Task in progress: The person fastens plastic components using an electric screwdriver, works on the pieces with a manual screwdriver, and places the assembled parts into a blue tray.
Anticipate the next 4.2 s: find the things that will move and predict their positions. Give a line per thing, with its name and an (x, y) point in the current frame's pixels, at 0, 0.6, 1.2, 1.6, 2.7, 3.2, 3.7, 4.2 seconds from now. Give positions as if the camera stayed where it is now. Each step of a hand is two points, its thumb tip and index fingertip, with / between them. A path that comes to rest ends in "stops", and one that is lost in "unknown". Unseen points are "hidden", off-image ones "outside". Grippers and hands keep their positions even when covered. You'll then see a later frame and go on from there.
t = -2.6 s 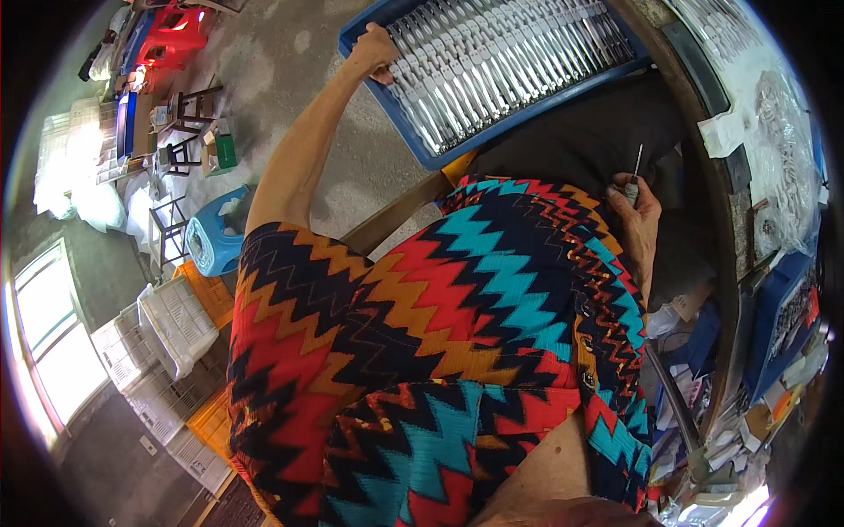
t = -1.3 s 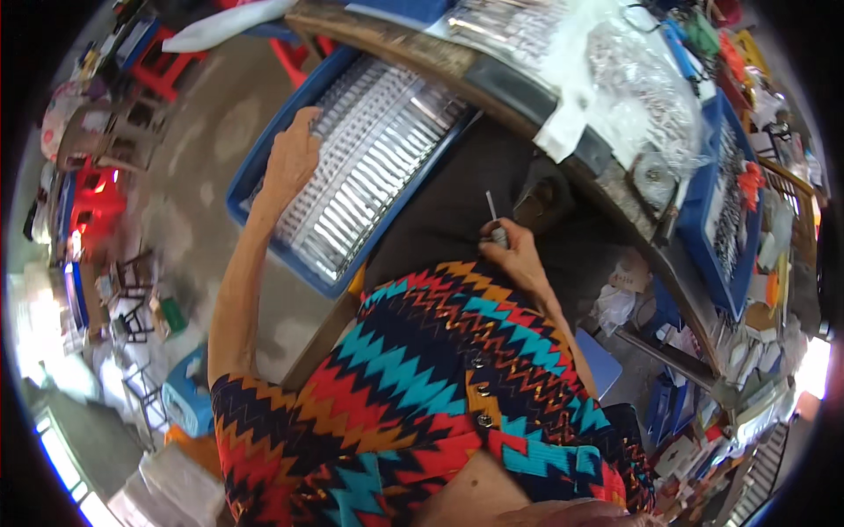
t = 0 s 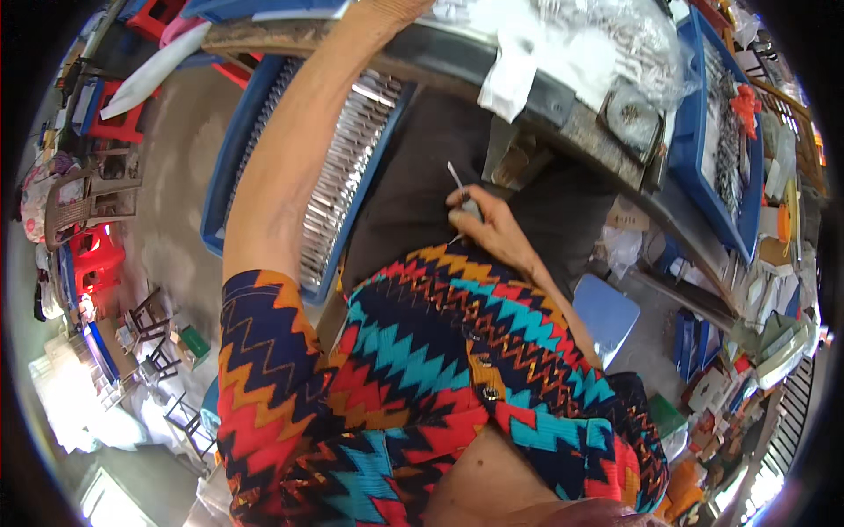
grey-handled screwdriver: (467, 200) (473, 209) (470, 214) (462, 208) (471, 218) (465, 223) (469, 222) (471, 219)
metal drawing compass with white plastic head: hidden (423, 177) (428, 181) (435, 182) (436, 182) (436, 189) (438, 185) (436, 182)
left hand: outside (427, 182)/(428, 170) (434, 181)/(431, 175) (437, 187)/(431, 175) (440, 186)/(432, 175) (440, 196)/(429, 187) (440, 195)/(430, 186) (441, 186)/(431, 177)
right hand: (453, 217)/(452, 209) (469, 226)/(469, 202) (468, 228)/(468, 205) (473, 230)/(464, 207) (463, 229)/(464, 206) (461, 232)/(458, 216) (464, 234)/(461, 212) (466, 233)/(462, 209)

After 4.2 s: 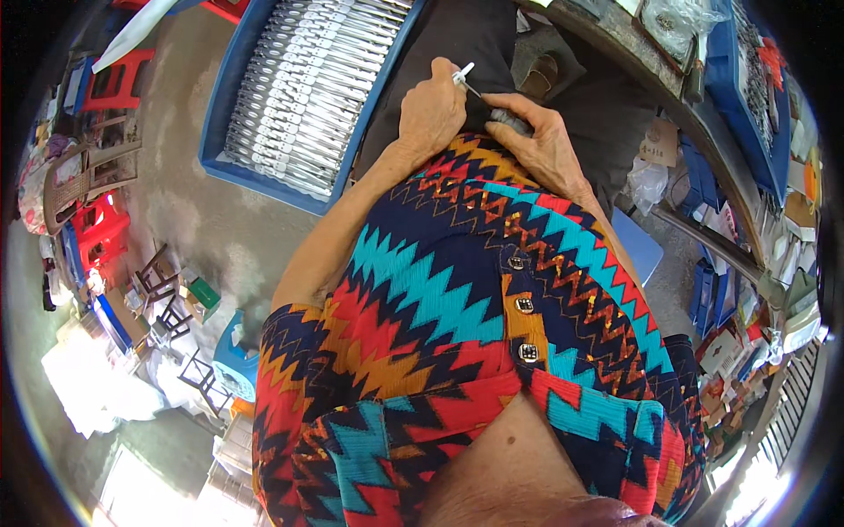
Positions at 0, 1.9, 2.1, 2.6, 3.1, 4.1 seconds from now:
grey-handled screwdriver: (498, 115) (498, 121) (509, 125) (493, 117) (500, 126) (500, 92)
metal drawing compass with white plastic head: (455, 80) (451, 97) (451, 92) (455, 90) (452, 88) (455, 82)
left hand: (461, 84)/(449, 75) (466, 103)/(453, 86) (467, 97)/(453, 82) (466, 93)/(456, 84) (463, 91)/(453, 80) (458, 62)/(463, 49)
right hand: (493, 128)/(487, 104) (488, 121)/(483, 97) (489, 105)/(477, 98) (486, 123)/(480, 111) (489, 107)/(476, 100) (473, 101)/(475, 87)

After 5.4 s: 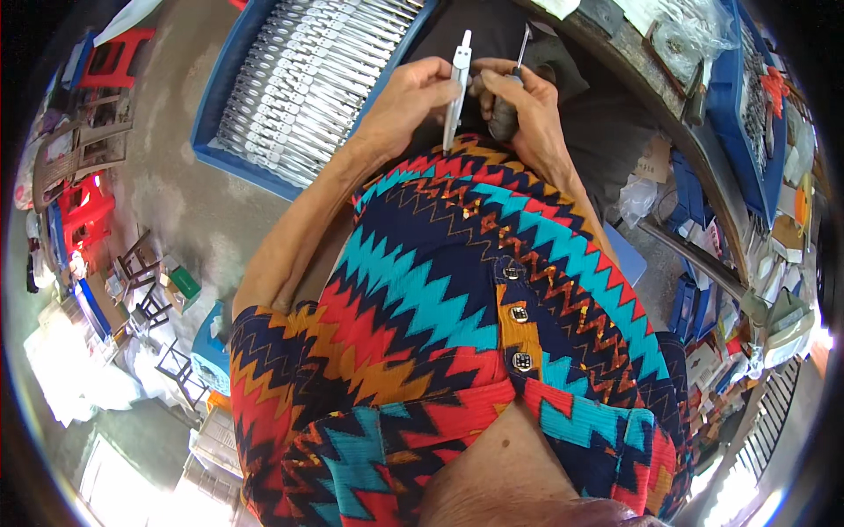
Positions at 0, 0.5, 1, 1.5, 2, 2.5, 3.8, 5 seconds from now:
grey-handled screwdriver: (510, 90) (526, 84) (533, 89) (534, 84) (497, 114) stops
metal drawing compass with white plastic head: (456, 90) (486, 94) (500, 98) (504, 88) (444, 76) (441, 71) (458, 81) (459, 76)
left hand: (461, 87)/(464, 85) (493, 94)/(493, 107) (506, 101)/(506, 108) (506, 90)/(502, 99) (450, 78)/(460, 64) (458, 71)/(463, 71) (461, 87)/(455, 78) (465, 77)/(455, 70)
right hand: (487, 80)/(479, 72) (524, 60)/(502, 64) (541, 62)/(518, 72) (541, 57)/(515, 63) (496, 126)/(485, 106) (499, 120)/(495, 98) (494, 121)/(492, 103) (493, 124)/(493, 101)

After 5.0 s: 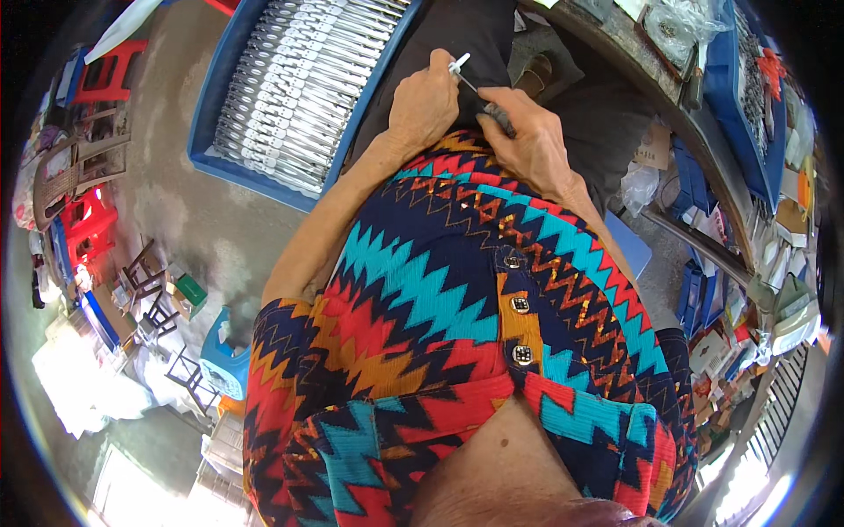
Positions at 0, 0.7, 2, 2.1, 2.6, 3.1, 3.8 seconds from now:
grey-handled screwdriver: (489, 107) (494, 111) (506, 113) (506, 111) stops
metal drawing compass with white plastic head: (450, 72) (458, 80) (266, 107) (246, 110) (219, 145) (221, 147) (247, 156)
left hand: (456, 73)/(446, 66) (462, 89)/(452, 79) (250, 73)/(248, 73) (220, 98)/(222, 94) (212, 157)/(214, 153) (233, 152)/(226, 145) (241, 153)/(241, 157)
right hand: (486, 119)/(485, 95) (486, 118)/(484, 97) (503, 116)/(496, 106) (504, 115)/(497, 105) (502, 114)/(495, 108) stops

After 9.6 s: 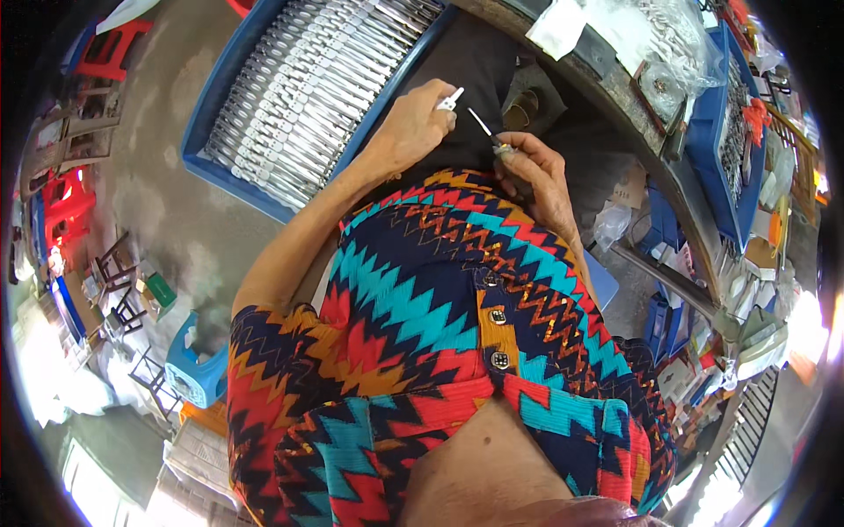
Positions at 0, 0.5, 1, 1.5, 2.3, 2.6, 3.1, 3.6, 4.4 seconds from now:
metal drawing compass with white plastic head: (440, 111) (446, 113) (455, 115) (456, 116) (455, 113) (458, 117) (459, 124) (458, 117) (460, 117)
left hand: (448, 113)/(454, 96) (453, 116)/(456, 106) (452, 119)/(453, 108) (458, 122)/(454, 110) (456, 124)/(453, 110) (460, 124)/(456, 112) (462, 129)/(457, 116) (463, 123)/(459, 110) (464, 122)/(456, 109)
right hand: (508, 157)/(495, 147) (497, 165)/(492, 151) (499, 169)/(497, 145) (494, 177)/(485, 147) (492, 155)/(481, 144) (487, 167)/(488, 148) (484, 164)/(481, 154) (487, 152)/(482, 141) (488, 165)/(484, 148)

